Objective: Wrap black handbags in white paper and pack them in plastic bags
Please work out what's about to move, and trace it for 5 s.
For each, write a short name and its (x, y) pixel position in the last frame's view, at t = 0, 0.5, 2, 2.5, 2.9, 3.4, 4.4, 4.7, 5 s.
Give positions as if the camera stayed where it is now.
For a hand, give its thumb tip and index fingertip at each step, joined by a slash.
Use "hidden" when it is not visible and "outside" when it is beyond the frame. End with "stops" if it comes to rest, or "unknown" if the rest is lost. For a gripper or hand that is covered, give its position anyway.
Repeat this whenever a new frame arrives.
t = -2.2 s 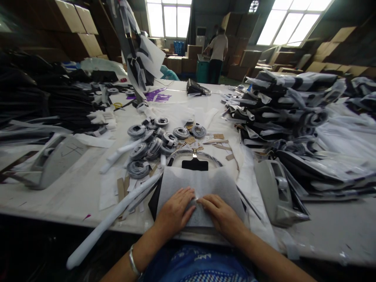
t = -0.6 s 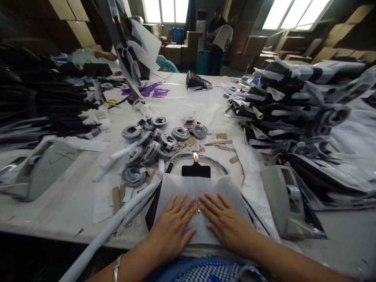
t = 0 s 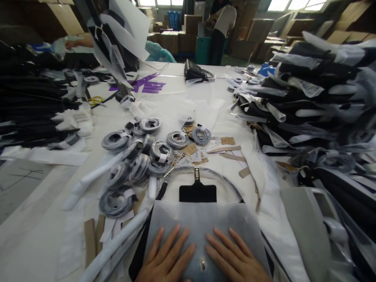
black handbag with gold clasp: (199, 231) (199, 231) (199, 231) (199, 231) (198, 224) (200, 240) stops
thin white wrapping sheet: (201, 241) (200, 233) (201, 248) (205, 263) (209, 262) (202, 270) stops
left hand: (190, 278)/(194, 247) (186, 226)/(187, 213) (203, 267)/(199, 230) (198, 279)/(204, 241) outside/(204, 243) outside/(201, 249) outside outside outside
right hand: (216, 279)/(206, 250) (219, 229)/(212, 215) (214, 260)/(206, 230) (214, 270)/(205, 233) (195, 184)/(195, 173) (217, 273)/(199, 269) (210, 271)/(199, 263) (204, 267)/(201, 272) (204, 263)/(203, 261)

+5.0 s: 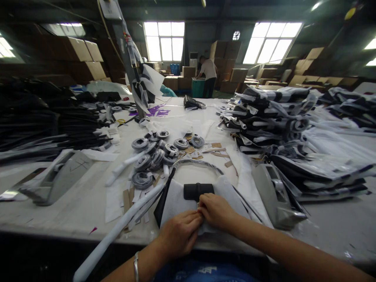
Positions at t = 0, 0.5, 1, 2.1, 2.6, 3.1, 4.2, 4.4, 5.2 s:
white rectangular foam pad: hidden hidden hidden hidden hidden (188, 127) (204, 208) (204, 208) hidden
long white foam sleeve: (119, 226) (119, 226) (119, 226) (119, 226) (119, 226) (119, 226) (119, 226) (119, 226) (113, 237)
right hand: (202, 208)/(201, 208) (202, 207)/(201, 209) (203, 210)/(201, 211) (213, 149)/(213, 148) (199, 130)/(201, 129) (205, 139)/(200, 131) (212, 218)/(199, 205) (214, 222)/(199, 205) (148, 200)/(146, 199)

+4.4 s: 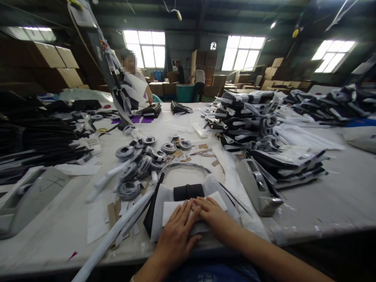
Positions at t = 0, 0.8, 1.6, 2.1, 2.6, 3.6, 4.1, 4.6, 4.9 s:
black handbag with gold clasp: (190, 204) (190, 204) (192, 206) (190, 205) (189, 205) (189, 205) (187, 203) (183, 198) (183, 198)
thin white wrapping sheet: (193, 213) (193, 213) (191, 212) (195, 210) (192, 211) (193, 212) (187, 210) (179, 202) (178, 201)
white rectangular foam pad: (194, 209) hidden (197, 208) (196, 205) (192, 206) (194, 208) (187, 204) (179, 195) (178, 195)
long white foam sleeve: (115, 232) (95, 259) (169, 189) (195, 240) (203, 231) hidden hidden hidden hidden
translucent white paper strip: hidden hidden hidden hidden hidden hidden hidden (238, 210) (228, 211)
left hand: (198, 232)/(199, 207) (199, 236)/(198, 210) (189, 222)/(198, 207) (190, 225)/(198, 204) (187, 224)/(199, 206) (194, 221)/(208, 207) (193, 220)/(203, 203) (179, 210)/(191, 189) (179, 210)/(188, 188)
right hand: (205, 221)/(189, 207) (135, 210)/(134, 210) (217, 193)/(205, 182) (236, 243)/(224, 233) (224, 232)/(214, 232) (229, 240)/(222, 232) (219, 239)/(219, 231) (224, 219)/(218, 212) (226, 211)/(222, 206)

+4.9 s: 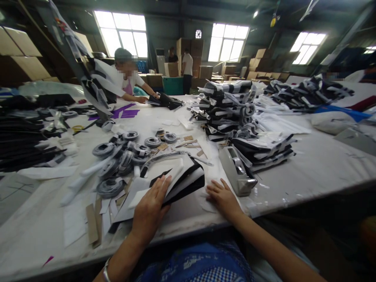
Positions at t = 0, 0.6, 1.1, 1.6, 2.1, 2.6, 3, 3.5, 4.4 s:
black handbag with gold clasp: (164, 188) (164, 186) (165, 189) (173, 194) stops
thin white wrapping sheet: (159, 191) (157, 188) (161, 192) (174, 200) stops
white rectangular foam pad: (159, 186) (157, 184) (162, 187) (175, 200) stops
translucent white paper strip: (210, 196) (188, 230) (183, 221) (191, 174) (187, 169) (180, 172) (183, 188) (183, 193) (184, 199)
left hand: (161, 200)/(169, 178) (159, 198)/(165, 174) (163, 200)/(173, 181) (180, 211)/(191, 202) (182, 213)/(190, 203) (181, 213)/(190, 202) (180, 215)/(188, 205) stops
right hand: (208, 196)/(205, 192) (196, 211)/(194, 198) (186, 199)/(181, 191) (190, 170)/(188, 168) (182, 164)/(184, 162) (179, 169)/(178, 167) (194, 203)/(181, 201) (197, 224)/(186, 216) (197, 251)/(187, 248)

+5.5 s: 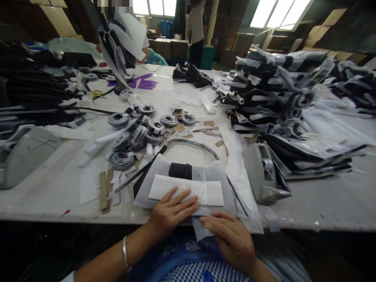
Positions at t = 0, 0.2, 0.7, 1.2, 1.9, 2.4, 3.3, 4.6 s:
translucent white paper strip: (200, 204) (199, 220) (199, 226) (200, 194) (199, 187) stops
piece of clear tape: hidden hidden hidden hidden hidden (294, 185) (288, 173) (289, 223)
right hand: (215, 227)/(205, 227) (209, 253)/(199, 251) (214, 255)/(202, 255) (202, 187)/(203, 191) (202, 184)/(203, 181) (283, 180)/(281, 180) (297, 176)/(285, 179) (290, 216)/(286, 216)

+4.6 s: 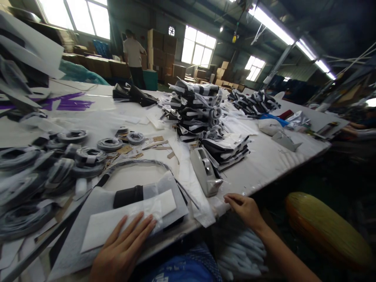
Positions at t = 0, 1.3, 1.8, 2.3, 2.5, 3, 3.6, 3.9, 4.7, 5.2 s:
piece of clear tape: (226, 203) (153, 208) (160, 232) (167, 256) (150, 227) (155, 217) (154, 215) stops
right hand: (225, 197)/(224, 198) (141, 203)/(152, 229) unknown

